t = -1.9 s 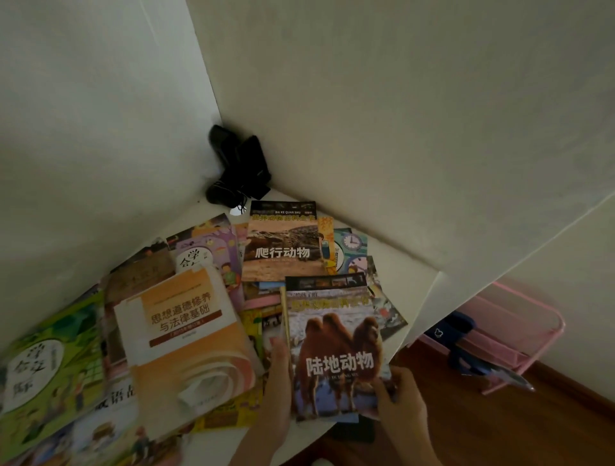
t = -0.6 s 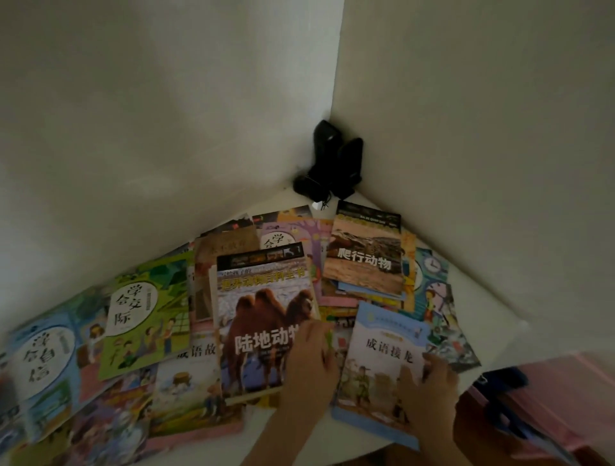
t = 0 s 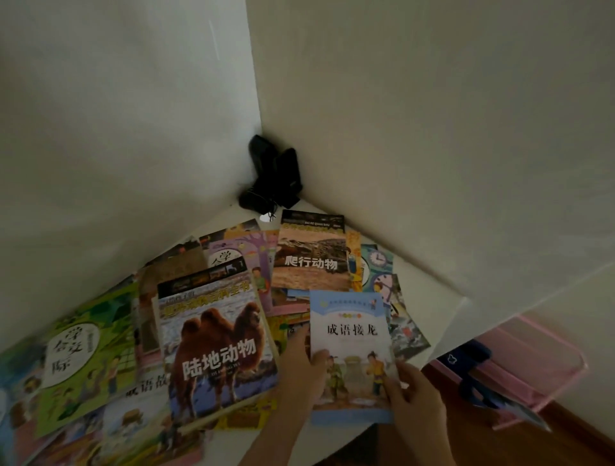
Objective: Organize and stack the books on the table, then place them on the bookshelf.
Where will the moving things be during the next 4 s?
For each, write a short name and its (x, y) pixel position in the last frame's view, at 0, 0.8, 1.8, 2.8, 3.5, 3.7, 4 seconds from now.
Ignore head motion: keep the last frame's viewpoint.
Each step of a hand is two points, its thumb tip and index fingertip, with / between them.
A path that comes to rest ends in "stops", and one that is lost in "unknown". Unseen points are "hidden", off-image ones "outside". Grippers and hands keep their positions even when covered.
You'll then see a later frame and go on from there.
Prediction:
camel cover book: (215, 344) (222, 341) (216, 364) hidden hidden hidden hidden
orange and white textbook: (160, 331) (154, 333) (191, 323) hidden hidden hidden hidden
blue and white idiom book (成语接龙): (351, 356) (342, 305) (345, 296) stops
left hand: (325, 345)/(318, 320) (197, 352)/(160, 341) (180, 380)/(178, 364) unknown
right hand: (385, 375)/(390, 361) (346, 309)/(358, 309) (216, 372)/(228, 335) unknown

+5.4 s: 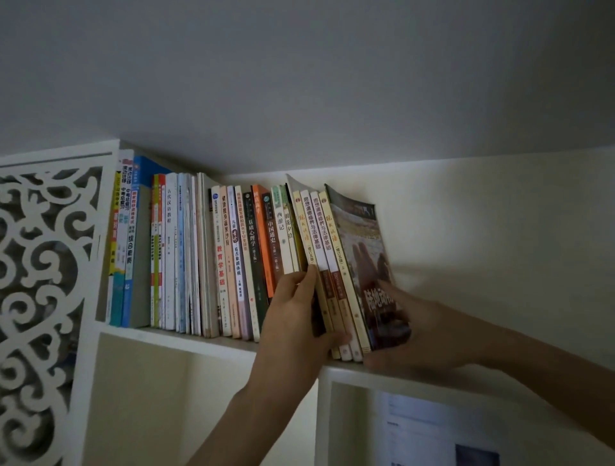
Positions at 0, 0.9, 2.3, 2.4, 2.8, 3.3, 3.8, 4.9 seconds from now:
left hand: (346, 333)/(320, 255) (333, 339)/(334, 279) outside outside outside unknown
right hand: (372, 367)/(353, 282) (350, 349)/(358, 271) unknown

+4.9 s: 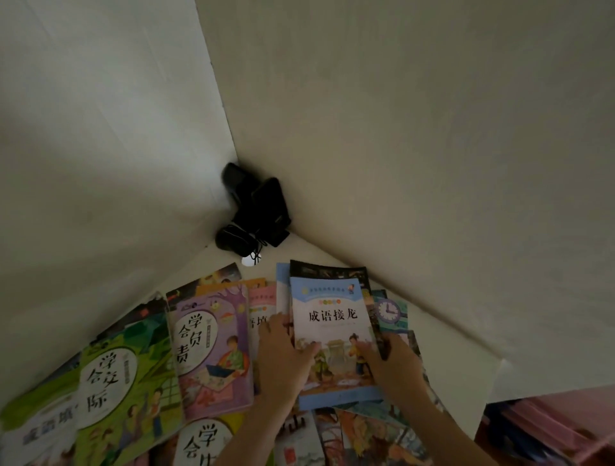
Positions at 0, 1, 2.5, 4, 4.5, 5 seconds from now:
blue and white idiom book (成语接龙): (334, 341) (327, 315) (374, 338) (328, 330) stops
green book (学会交际): (130, 394) (130, 394) (130, 394) (130, 394) (138, 382) (226, 360)
reptile cover book (爬行动物): (329, 298) (331, 274) (233, 356) (200, 366) (249, 354) (274, 346)
purple book (学会负责): (213, 354) (213, 354) (213, 354) hidden (279, 301) (282, 311)
left hand: (319, 337)/(294, 320) (285, 329)/(281, 307) (190, 360)/(186, 356) (159, 385)/(148, 378) (117, 415)/(86, 412) (198, 388)/(186, 375)
right hand: (360, 337)/(372, 345) (350, 329)/(350, 309) (399, 342)/(395, 344) (223, 350)/(241, 343) (263, 344)/(283, 335) (287, 333)/(286, 344)

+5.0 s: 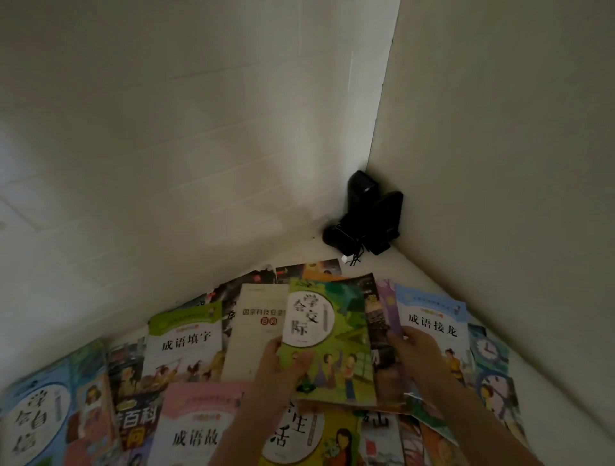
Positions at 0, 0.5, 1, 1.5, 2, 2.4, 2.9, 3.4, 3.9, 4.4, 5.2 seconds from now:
blue and white idiom book (成语接龙): (434, 344) (434, 344) (434, 344) (432, 347) (447, 327) (350, 332) (369, 303) (372, 339) (365, 331) hidden hidden
green book (学会交际): (327, 340) (341, 347) (298, 311) (297, 287) (296, 292) (296, 299) (309, 262) (365, 271) (360, 249) hidden hidden
reptile cover book (爬行动物): (377, 341) (348, 338) (348, 325) (345, 315) (342, 317) (353, 282) (371, 227) (389, 263) (367, 240) hidden hidden
purple book (学会负责): (389, 312) (454, 305) (375, 346) (388, 337) (382, 338) (350, 307) (299, 238) (360, 270) hidden hidden hidden
yellow-orange book (学会理解): hidden hidden hidden (391, 345) (400, 334) (392, 293) (380, 240) (377, 298) hidden hidden hidden
left hand: (310, 353)/(298, 339) (324, 359)/(293, 331) (345, 359)/(320, 332) (327, 349)/(312, 316) (325, 350)/(306, 324) (338, 330)/(320, 331) (335, 324)/(320, 273) (361, 359)/(323, 289) (344, 359)/(324, 303) unknown
right hand: (389, 334)/(386, 344) (455, 299)/(448, 300) (362, 348)/(373, 354) (449, 368)/(464, 384) (478, 343)/(473, 351) (370, 343)/(374, 345) (379, 323)/(391, 291) (367, 357)/(416, 313) (384, 349)/(398, 309) unknown

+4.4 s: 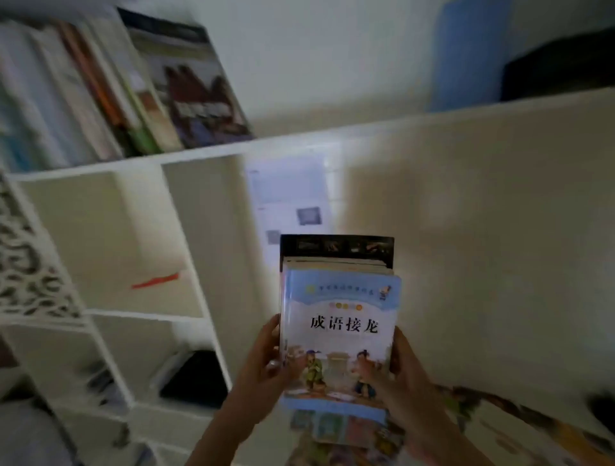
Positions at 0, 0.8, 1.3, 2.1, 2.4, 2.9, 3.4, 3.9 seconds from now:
blue and white idiom book (成语接龙): (341, 341) (173, 38) (195, 75) (179, 75) (183, 83) (189, 79) stops
green book (学会交际): hidden hidden (178, 72) (175, 93) (178, 97) (175, 90) stops
reptile cover book (爬行动物): (337, 250) outside (167, 19) (151, 46) stops
purple book (学会负责): hidden hidden (185, 74) (181, 95) (184, 98) (182, 91) stops
yellow-orange book (学会理解): hidden hidden (193, 79) (187, 94) (190, 97) (187, 90) stops
left hand: (305, 359)/(291, 314) (176, 75)/(153, 57) (204, 124)/(182, 91) (192, 149)/(172, 100) (193, 152)/(177, 103) (185, 140)/(182, 98) (189, 134)/(182, 110) (201, 149)/(186, 108)
right hand: (358, 360)/(369, 320) (233, 73)/(230, 54) (239, 103)/(230, 91) (204, 146)/(220, 88) (206, 139)/(228, 90) (205, 144)/(216, 107) (204, 144)/(217, 111) (196, 145)/(220, 102)

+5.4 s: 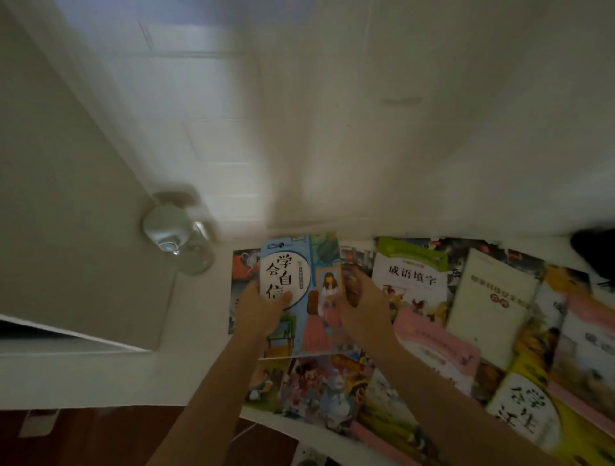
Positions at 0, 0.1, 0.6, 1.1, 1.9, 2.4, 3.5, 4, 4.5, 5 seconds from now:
light blue book (学会自信): (302, 295) (312, 312) (348, 360) (318, 333) (419, 395) (560, 454) (523, 436) (517, 430) (485, 363) (601, 377)
pink idiom story book (成语故事): (428, 370) (428, 370) (428, 370) (419, 395) hidden hidden hidden hidden hidden hidden
yellow book (学会生活): (543, 423) (543, 423) (543, 423) (543, 423) (543, 423) outside outside outside (461, 435) (553, 423)
pink idiom puzzle book (成语填字): (586, 356) (586, 356) (586, 356) (586, 356) (586, 356) (586, 356) (586, 356) (580, 343) (571, 345) outside
left hand: (290, 290)/(273, 281) (293, 301)/(279, 287) (330, 347)/(304, 315) (307, 314)/(295, 285) (406, 374)/(390, 339) (537, 414)/(520, 382) (517, 402)/(502, 372) (505, 404)/(500, 369) (476, 342)/(463, 310) (591, 350)/(574, 332)
right hand: (335, 288)/(341, 267) (341, 317)/(341, 308) (377, 371)/(399, 336) (452, 396)/(475, 362) (458, 392)/(459, 372) outside outside/(604, 458) (589, 360)/(601, 392) (586, 359)/(583, 385) outside

